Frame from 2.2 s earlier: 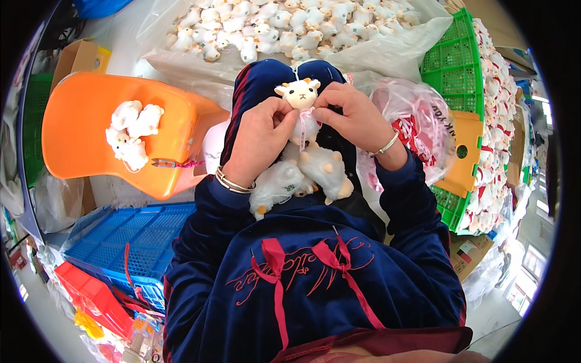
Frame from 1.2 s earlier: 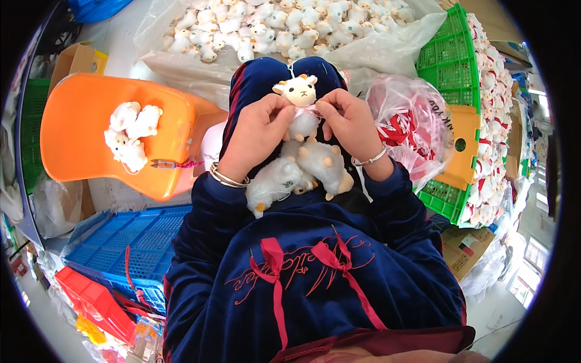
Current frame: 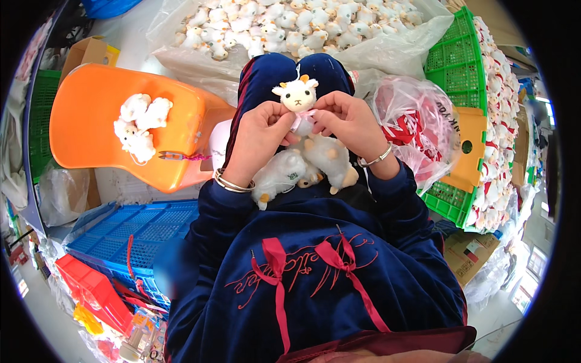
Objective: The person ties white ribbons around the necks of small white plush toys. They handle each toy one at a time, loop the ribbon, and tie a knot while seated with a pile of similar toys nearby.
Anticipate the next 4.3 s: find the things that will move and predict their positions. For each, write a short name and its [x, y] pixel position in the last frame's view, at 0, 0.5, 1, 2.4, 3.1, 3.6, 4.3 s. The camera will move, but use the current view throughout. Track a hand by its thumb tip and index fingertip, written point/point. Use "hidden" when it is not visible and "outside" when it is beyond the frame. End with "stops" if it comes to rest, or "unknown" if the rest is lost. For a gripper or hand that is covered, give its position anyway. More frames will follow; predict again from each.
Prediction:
white plush goat with ribbon bow: [300, 109] [304, 105] [306, 103] [518, 95] hidden hidden hidden
small white plush goat: [279, 175] [279, 175] [279, 175] [279, 175] [279, 175] [262, 145] [285, 155]
bunch of red capes with white ribbons: [407, 130] [407, 130] [407, 130] [407, 130] [407, 130] [403, 133] [424, 135]
left hand: [293, 114]/[293, 117] [304, 110]/[301, 113] [303, 108]/[301, 113] [272, 90]/[281, 96] [264, 168]/[265, 141] [261, 161]/[252, 120] [284, 167]/[279, 126]
right hand: [316, 114]/[315, 112] [318, 105]/[316, 104] [320, 101]/[318, 106] [494, 110]/[480, 84] [352, 135]/[346, 120] [419, 123]/[419, 126] [457, 131]/[457, 131]

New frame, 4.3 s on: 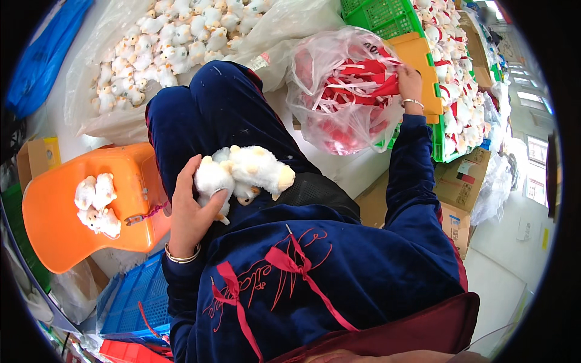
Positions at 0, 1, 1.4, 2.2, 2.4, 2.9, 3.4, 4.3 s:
small white plush goat: [213, 184] [173, 154] [174, 143] [212, 130] [201, 134] stops
bunch of red capes with white ribbons: [365, 82] [226, 213] [230, 204] stops
red cape with white ribbon: hidden [222, 158] [222, 159] [245, 79] [229, 81] [169, 103] [154, 121] [138, 115]
left hand: [221, 193]/[198, 157] [175, 145]/[150, 127] [171, 130]/[142, 115] [222, 125]/[213, 99] [175, 110]/[164, 90] [178, 113]/[185, 109] [141, 111]/[159, 95] [116, 122]/[123, 113]
right hand: [398, 64]/[398, 63] [264, 232]/[232, 220] [260, 128]/[248, 120] [264, 56]/[251, 79] [252, 64]/[239, 81] [195, 138]/[190, 128] [206, 160]/[209, 147] [210, 132]/[201, 121]

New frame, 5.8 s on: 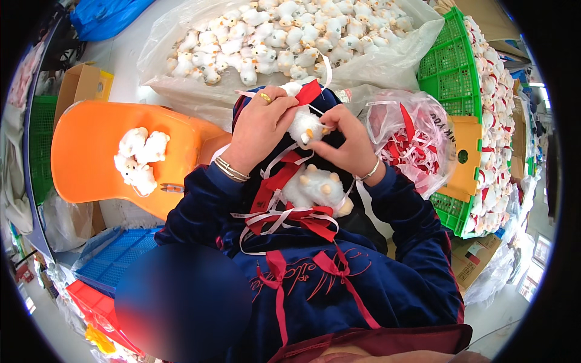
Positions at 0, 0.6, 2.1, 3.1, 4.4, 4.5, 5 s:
small white plush goat: [300, 116] [300, 116] [288, 122] [287, 125] [288, 122] [290, 122] [300, 133]
red cape with white ribbon: [301, 95] [303, 96] [312, 107] [292, 123] stops
left hand: [291, 110]/[294, 101] [288, 114]/[293, 105] [292, 126]/[291, 125] [292, 131]/[269, 130] [279, 120]/[279, 119] [282, 118]/[282, 117] [288, 123]/[284, 116]
right hand: [313, 143]/[322, 120] [304, 151]/[310, 115] [310, 110]/[309, 115] [307, 117]/[309, 117] [293, 124]/[299, 112] [295, 122]/[300, 111] [291, 121]/[286, 116]

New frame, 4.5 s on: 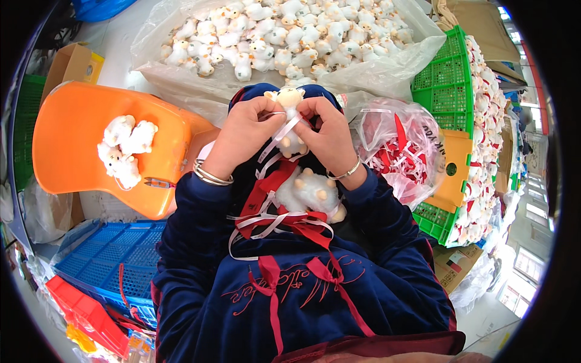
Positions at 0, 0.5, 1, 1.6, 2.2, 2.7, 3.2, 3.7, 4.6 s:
small white plush goat: [290, 123] [299, 135] [291, 136] [294, 138] [290, 133] [293, 131] [297, 130] [295, 130] [292, 132]
red cape with white ribbon: [290, 123] [291, 123] [301, 123] [278, 115] [280, 115] [300, 118] [302, 120] [299, 128] [288, 114]
left hand: [282, 118]/[281, 117] [287, 123]/[282, 116] [297, 122]/[295, 121] [286, 125]/[288, 123] [284, 130]/[284, 127] [290, 132]/[291, 126] [288, 121]/[286, 117] [285, 133]/[283, 128] [285, 117]/[281, 114]
right hand: [294, 123]/[301, 112] [292, 122]/[288, 116] [305, 117]/[301, 116] [279, 117]/[282, 117] [297, 106]/[300, 104] [316, 102]/[306, 94] [317, 125]/[308, 126] [315, 142]/[317, 147] [291, 117]/[295, 112]

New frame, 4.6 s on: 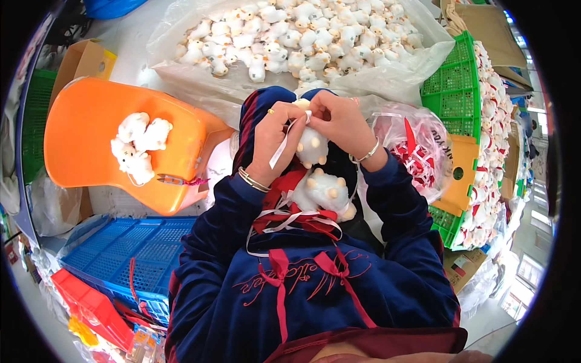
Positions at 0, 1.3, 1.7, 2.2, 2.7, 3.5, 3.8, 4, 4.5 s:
small white plush goat: [310, 134] [317, 138] [315, 138] [314, 141] [319, 142] stops
red cape with white ribbon: [306, 117] [313, 128] [316, 132] [319, 132] [322, 132] [331, 133] [328, 134] stops
left hand: [303, 119]/[300, 116] [307, 132]/[305, 128] [310, 144]/[315, 137] [316, 137]/[314, 138] [321, 141]/[321, 135] [328, 138]/[329, 132] [324, 139]/[324, 136] stops
right hand: [308, 120]/[312, 115] [321, 122]/[329, 123] [316, 133]/[318, 127] [320, 135]/[323, 129] [327, 132]/[330, 132] [345, 122]/[341, 125] [339, 133]/[339, 136] [338, 130]/[340, 132] [331, 128]/[333, 125]

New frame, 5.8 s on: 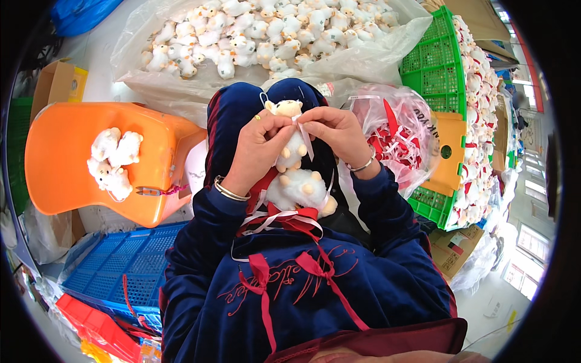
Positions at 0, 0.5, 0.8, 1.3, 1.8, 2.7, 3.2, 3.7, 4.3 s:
right hand: [307, 123]/[297, 120] [323, 116]/[317, 100] [308, 122]/[307, 114] [310, 129]/[312, 134] [309, 129]/[306, 138] [302, 122]/[298, 120] [301, 120]/[300, 121] [301, 122]/[305, 120] [296, 121]/[295, 119]

